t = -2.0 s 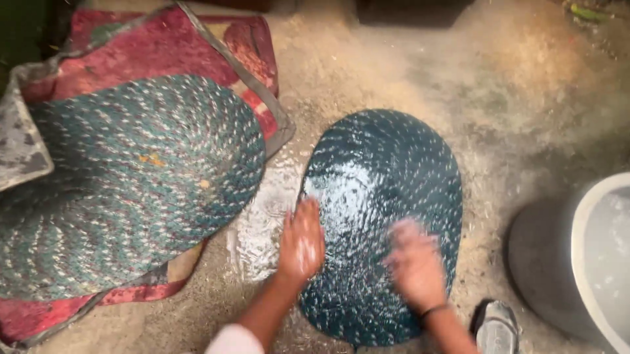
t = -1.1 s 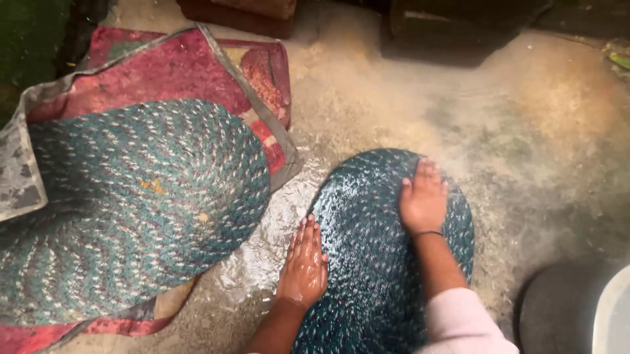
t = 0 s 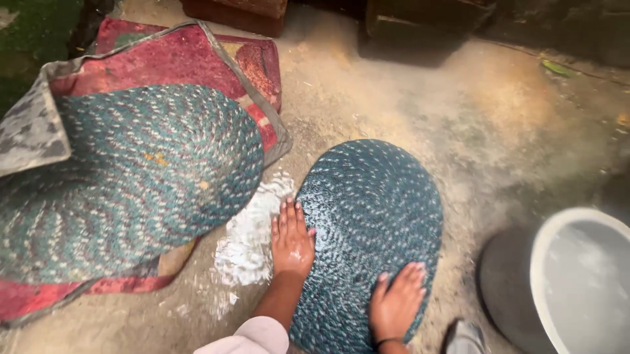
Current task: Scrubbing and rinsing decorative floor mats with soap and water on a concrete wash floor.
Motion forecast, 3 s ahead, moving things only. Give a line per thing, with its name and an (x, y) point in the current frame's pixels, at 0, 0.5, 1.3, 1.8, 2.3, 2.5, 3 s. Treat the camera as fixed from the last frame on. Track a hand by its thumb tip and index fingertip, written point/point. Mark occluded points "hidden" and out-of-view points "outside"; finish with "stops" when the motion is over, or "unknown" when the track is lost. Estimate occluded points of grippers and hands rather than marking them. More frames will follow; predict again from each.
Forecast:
dark teal oval braided mat: (364, 248) (355, 255) (456, 257) (400, 298) (401, 214) (415, 135) (393, 188)
left hand: (312, 231)/(296, 206) (316, 329)/(312, 301) outside outside/(368, 333) (423, 276)/(420, 271) (408, 119)/(410, 121) (354, 257)/(326, 242)
right hand: (383, 273)/(415, 262) (379, 333)/(420, 327) (623, 338)/(601, 327) (396, 332)/(386, 329) (430, 272)/(413, 262) (546, 167)/(531, 157) (463, 218)/(475, 202)

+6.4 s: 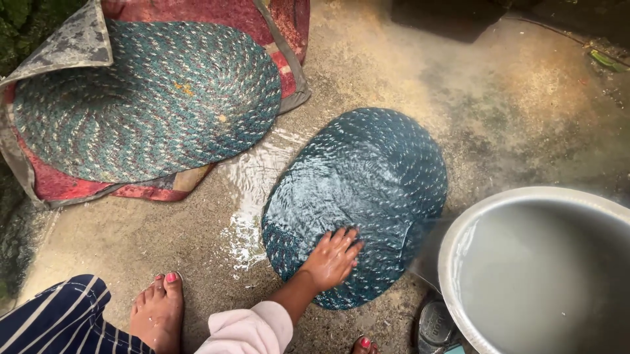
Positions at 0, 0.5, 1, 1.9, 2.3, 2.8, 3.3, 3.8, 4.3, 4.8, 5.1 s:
large aluminium pot: hidden hidden (552, 283) (552, 283) (552, 283) (548, 288) (565, 281) (562, 273) stops
left hand: (353, 265)/(361, 243) (349, 247)/(347, 214) (319, 245)/(309, 215) (300, 203)/(305, 176) stops

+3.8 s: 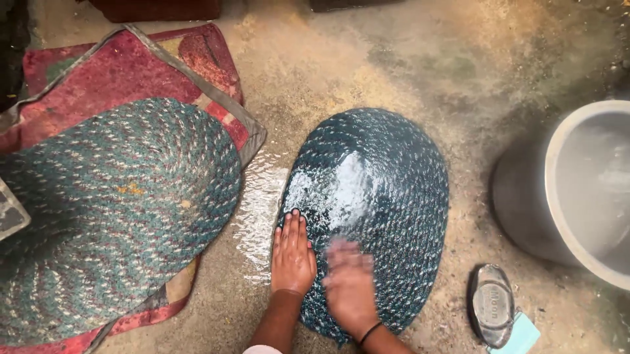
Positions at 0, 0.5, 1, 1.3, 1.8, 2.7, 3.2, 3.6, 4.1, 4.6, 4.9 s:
dark teal oval braided mat: (362, 224) (362, 224) (362, 224) (362, 224) (362, 224) (362, 224) (366, 210) (386, 236) (360, 263) (361, 271) (364, 283)
left hand: (305, 246)/(299, 217) (305, 245)/(298, 214) (305, 246)/(298, 216) (305, 244)/(298, 214) (304, 246)/(297, 215) (307, 241)/(297, 214) (312, 253)/(302, 233) (310, 267)/(302, 248) (307, 257)/(306, 239) (311, 245)/(295, 214) (311, 242)/(295, 216)
right hand: (341, 269)/(347, 237) (335, 216)/(340, 186) (328, 202)/(325, 169) (328, 169)/(331, 138) (324, 160)/(323, 129) (348, 289)/(361, 258) (416, 225)/(423, 233) (451, 254)/(446, 254) (412, 271)/(419, 265) (409, 287)/(413, 285) (419, 291)/(417, 276)

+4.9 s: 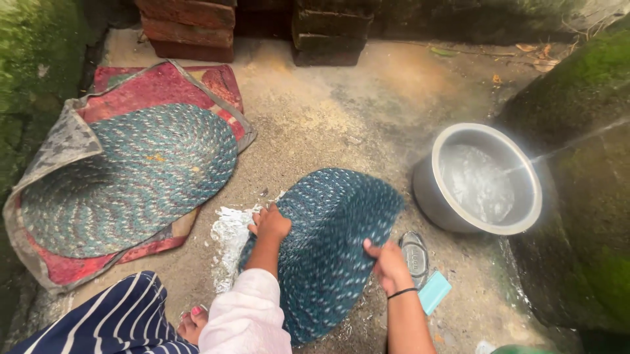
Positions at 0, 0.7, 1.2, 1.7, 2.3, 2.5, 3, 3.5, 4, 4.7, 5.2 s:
dark teal oval braided mat: (325, 251) (360, 247) (349, 228) (326, 256) (340, 265) (342, 259) (333, 269) (305, 242) (308, 239) (305, 242) (307, 250)
left hand: (283, 222)/(271, 204) (268, 201)/(268, 205) (274, 186)/(263, 187) (335, 214)/(321, 204) (350, 227)/(344, 205) (315, 225)/(272, 188) (285, 250)/(286, 240) (260, 249)/(251, 233) (275, 252)/(260, 242) (275, 248)/(264, 243) (273, 226)/(267, 235)
right hand: (365, 245)/(364, 238) (446, 218)/(440, 210) (432, 233)/(436, 228) (403, 250)/(422, 228) (350, 262)/(359, 248) (358, 264)/(364, 248) (369, 238)/(363, 235) (344, 241)/(364, 223) (322, 272)/(345, 245) (331, 273)/(340, 250) (332, 242)/(333, 254)

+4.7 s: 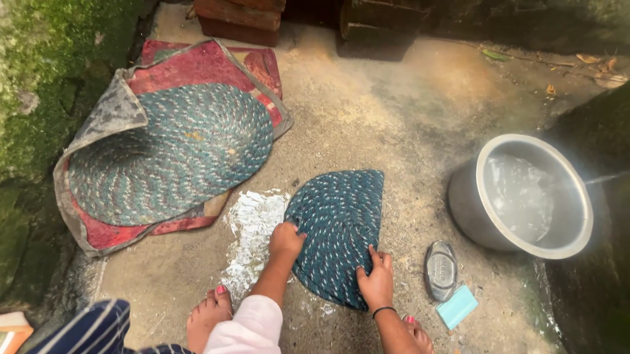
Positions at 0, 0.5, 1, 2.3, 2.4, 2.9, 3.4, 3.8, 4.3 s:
dark teal oval braided mat: (337, 234) (338, 242) (331, 241) (332, 237) (333, 237) (332, 255) (329, 247) (326, 239) (332, 242)
left hand: (306, 236)/(295, 229) (308, 213)/(301, 222) (310, 198)/(316, 232) (330, 243)/(315, 280) (330, 243)/(315, 280) (341, 212)/(330, 234) (332, 198)/(328, 227) (306, 199)/(318, 221) (292, 199)/(287, 198)
right hand: (360, 268)/(371, 246) (365, 237)/(363, 249) (346, 227)/(354, 236) (332, 279)/(342, 285) (332, 281)/(341, 286) (352, 229)/(358, 242) (340, 219)/(342, 232) (344, 207)/(347, 199) (364, 222)/(360, 219)

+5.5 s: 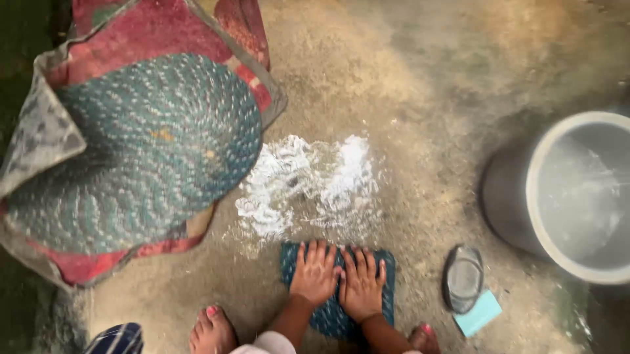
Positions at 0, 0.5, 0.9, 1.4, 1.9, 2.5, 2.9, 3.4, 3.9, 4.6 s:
dark teal oval braided mat: (340, 288) (339, 280) (344, 293) (360, 303) (423, 296) (570, 112) (470, 94) stops
dusty green oval braided mat with orange stain: (138, 154) (138, 154) (138, 154) (138, 154) (138, 154) (138, 154) (138, 154) (109, 159) (312, 244) (388, 260)
left hand: (339, 271)/(332, 249) (340, 266)/(333, 244) (340, 264)/(333, 247) (326, 254)/(313, 245) (350, 227)/(357, 223) (488, 43)/(454, 6) (371, 150)/(371, 130) (217, 171)/(205, 158) (384, 251)/(388, 237) (302, 244)/(286, 237)
right hand: (343, 275)/(345, 252) (343, 270)/(346, 248) (368, 275)/(379, 253) (400, 295)/(398, 288) (508, 323)/(492, 292) outside/(629, 130) (422, 202)/(419, 176) (422, 248)/(407, 233) (456, 224)/(432, 207) (472, 267)/(476, 255)

